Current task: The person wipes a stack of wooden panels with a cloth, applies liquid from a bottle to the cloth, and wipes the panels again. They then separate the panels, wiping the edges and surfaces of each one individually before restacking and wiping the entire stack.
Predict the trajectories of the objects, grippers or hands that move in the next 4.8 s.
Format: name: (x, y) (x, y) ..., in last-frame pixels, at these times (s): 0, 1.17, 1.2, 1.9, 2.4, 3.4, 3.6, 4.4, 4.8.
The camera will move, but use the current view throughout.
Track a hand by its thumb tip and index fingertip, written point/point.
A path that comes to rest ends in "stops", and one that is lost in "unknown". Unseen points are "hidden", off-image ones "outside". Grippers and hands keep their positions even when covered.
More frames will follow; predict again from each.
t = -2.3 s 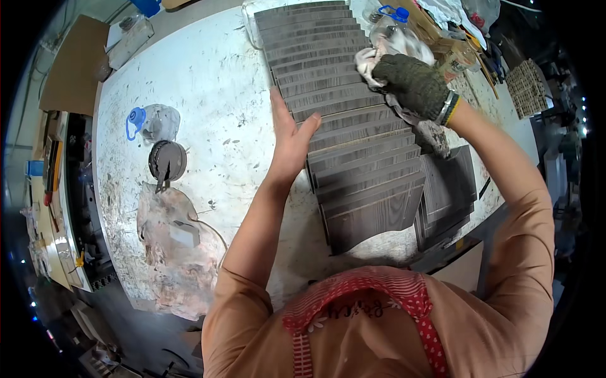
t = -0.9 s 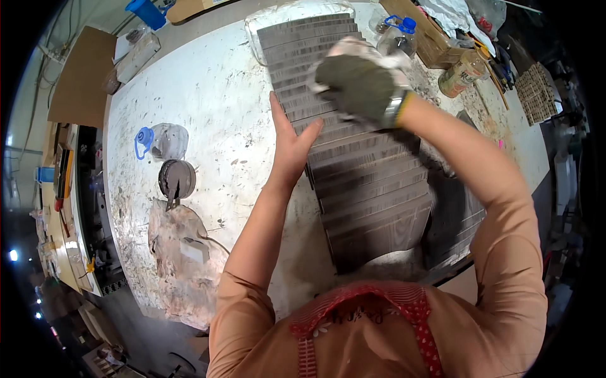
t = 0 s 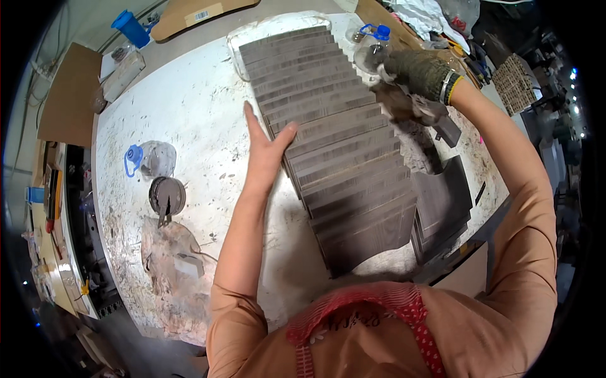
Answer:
stained white cloth: (402, 99) (324, 66) (325, 60) (382, 82) (321, 45) (349, 53) (336, 60) (316, 38) (315, 62)
large stack of gray wooden panels: (331, 142) (328, 153) (327, 152) (329, 134) (333, 143) (326, 133) (328, 128) (333, 136) (331, 130)
left hand: (299, 118)/(252, 100) (293, 125)/(266, 98) (294, 122)/(263, 95) (291, 110)/(253, 91) (282, 89)/(255, 73) (222, 73)/(229, 77) (242, 63)/(268, 60) (241, 69)/(258, 67) (247, 67)/(263, 67)
right hand: (397, 78)/(386, 70) (259, 100)/(254, 94) (269, 96)/(265, 90) (360, 48)/(360, 45) (253, 70)/(248, 61) (313, 16)/(312, 9) (311, 35)/(312, 25) (243, 57)/(241, 46) (279, 40)/(276, 33)

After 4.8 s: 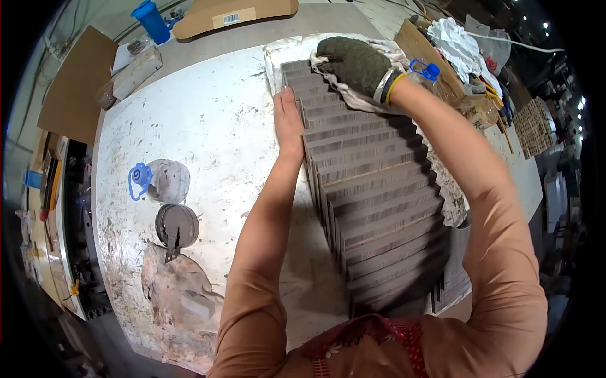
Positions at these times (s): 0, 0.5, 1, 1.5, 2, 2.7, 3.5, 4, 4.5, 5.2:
stained white cloth: (365, 98) (367, 55) (371, 55) (384, 91) (414, 103) (402, 106) (386, 103) (426, 93) (441, 168) (441, 168)
large stack of gray wooden panels: (365, 172) (361, 176) (360, 179) (367, 177) (362, 176) (362, 176) (363, 178) (362, 177) (365, 203) (365, 203)
left hand: (280, 89)/(297, 90) (277, 91)/(291, 92) (277, 92)/(290, 93) (283, 91)/(298, 94) (277, 90)/(295, 94) (276, 90)/(290, 92) (277, 87)/(294, 90) (278, 88)/(291, 91) (254, 89)/(248, 82) (470, 225)/(463, 199)
right hand: (328, 66)/(325, 56) (304, 65)/(296, 57) (308, 67)/(300, 60) (366, 51)/(356, 41) (384, 59)/(382, 56) (376, 68)/(371, 69) (369, 69)/(361, 65) (433, 56)/(432, 46) (500, 181)/(506, 160) (453, 296)/(447, 292)

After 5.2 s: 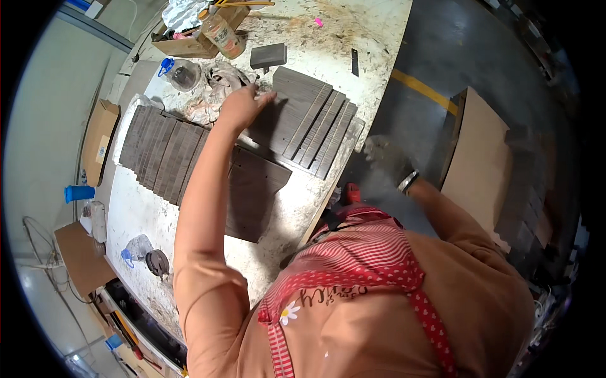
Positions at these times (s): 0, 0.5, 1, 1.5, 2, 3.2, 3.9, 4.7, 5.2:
large stack of gray wooden panels: (189, 161) (189, 161) (189, 161) (203, 168) (216, 173) (212, 166) (206, 172) (203, 163) (200, 160)
small stack of gray wooden panels: (303, 121) (350, 126) (284, 154) (262, 203) (262, 206) (252, 200) (247, 201) (254, 195) (259, 187)
left hand: (274, 92)/(256, 84) (342, 114)/(317, 114) (259, 213)/(234, 203) (265, 224)/(224, 229) (262, 220)/(230, 221) (255, 218)/(216, 217) (253, 224)/(223, 221) (242, 208)/(211, 194) (259, 168)/(232, 146)
right hand: (370, 141)/(366, 142) (370, 145)/(356, 146) (331, 153)/(310, 112) (268, 154)/(249, 128) (266, 173)/(261, 135) (235, 129)/(236, 121) (251, 138)/(239, 136) (297, 90)/(290, 78) (340, 74)/(335, 66)

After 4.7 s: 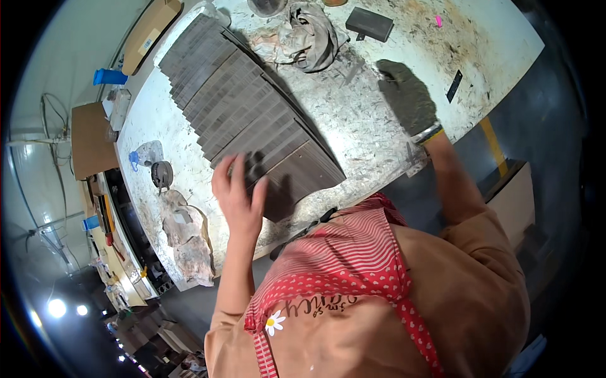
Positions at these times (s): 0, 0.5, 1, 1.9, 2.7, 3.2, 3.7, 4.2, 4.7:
small stack of gray wooden panels: (284, 170) (293, 165) (295, 162) (297, 168) (297, 176) (298, 171) (299, 168) (298, 167) (299, 178)
thin black scraper blade: (454, 86) (454, 86) (456, 84) (454, 97) (401, 95) (354, 98) (303, 115) (303, 111) (302, 134)
left hand: (266, 177)/(241, 151) (303, 144)/(284, 109) (309, 155)/(278, 113) (307, 167)/(272, 125) (303, 171)/(271, 126) (309, 172)/(275, 125) (310, 174)/(276, 127) (314, 182)/(278, 134) (297, 154)/(286, 150)
right hand: (381, 82)/(380, 64) (432, 90)/(432, 78) (450, 92)/(460, 80) (461, 105)/(463, 99) (459, 94)/(461, 92) (357, 100)/(354, 102) (311, 119)/(309, 116) (319, 140)/(309, 125) (319, 141)/(316, 135)

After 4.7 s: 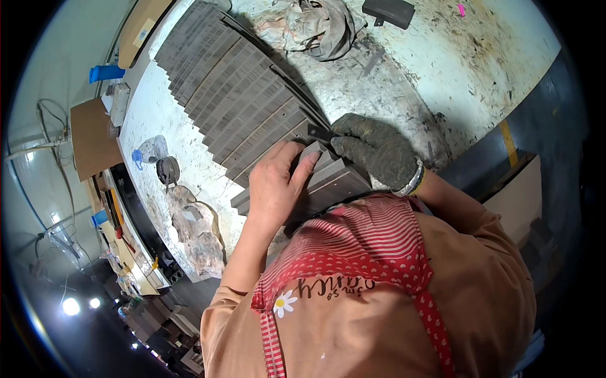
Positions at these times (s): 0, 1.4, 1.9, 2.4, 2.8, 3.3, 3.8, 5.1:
large stack of gray wooden panels: (244, 106) (246, 109) (246, 110) (251, 106) (250, 105) (249, 104) (251, 105) (260, 119)
thin black scraper blade: (321, 133) (329, 140) (321, 145) (317, 148) (312, 142) (310, 149) (317, 135) (439, 79)
left hand: (315, 156)/(302, 150) (320, 163)/(299, 162) (320, 163)/(298, 161) (318, 160)/(298, 161) (312, 155)/(293, 157) (304, 150)/(288, 151) (297, 145)/(293, 132) (280, 202)/(253, 188)
right hand: (339, 142)/(336, 133) (345, 153)/(341, 143) (341, 158)/(335, 144) (343, 166)/(330, 147) (337, 155)/(326, 140) (333, 149)/(328, 138) (340, 123)/(339, 126) (356, 159)/(361, 107)

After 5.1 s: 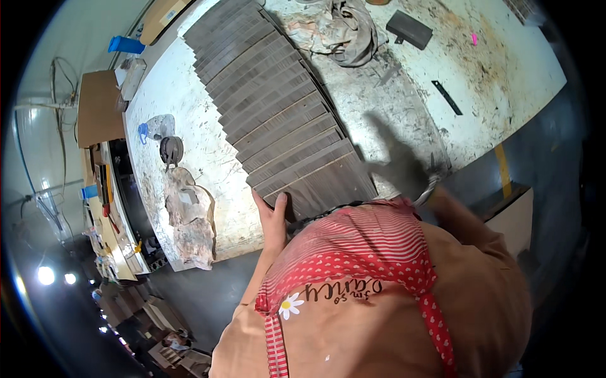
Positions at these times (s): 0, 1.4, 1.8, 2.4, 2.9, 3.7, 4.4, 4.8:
large stack of gray wooden panels: (275, 112) (265, 83) (268, 78) (270, 75) (273, 80) (294, 125) stops
small stack of gray wooden panels: (311, 178) (310, 162) (311, 163) (308, 163) (310, 168) (322, 204) stops
left hand: (282, 194)/(256, 178) (190, 119)/(207, 105) (188, 76)/(210, 70) (189, 46)/(212, 49) (196, 49)/(219, 41) (187, 87)/(216, 76) (201, 81)/(212, 80) (199, 72)/(211, 79)
right hand: (365, 159)/(375, 111) (317, 25)/(316, 24) (297, 18)/(294, 18) (266, 2)/(265, 5) outside/(244, 2) (266, 22)/(269, 17) (370, 24)/(373, 7) (339, 68)/(331, 39)

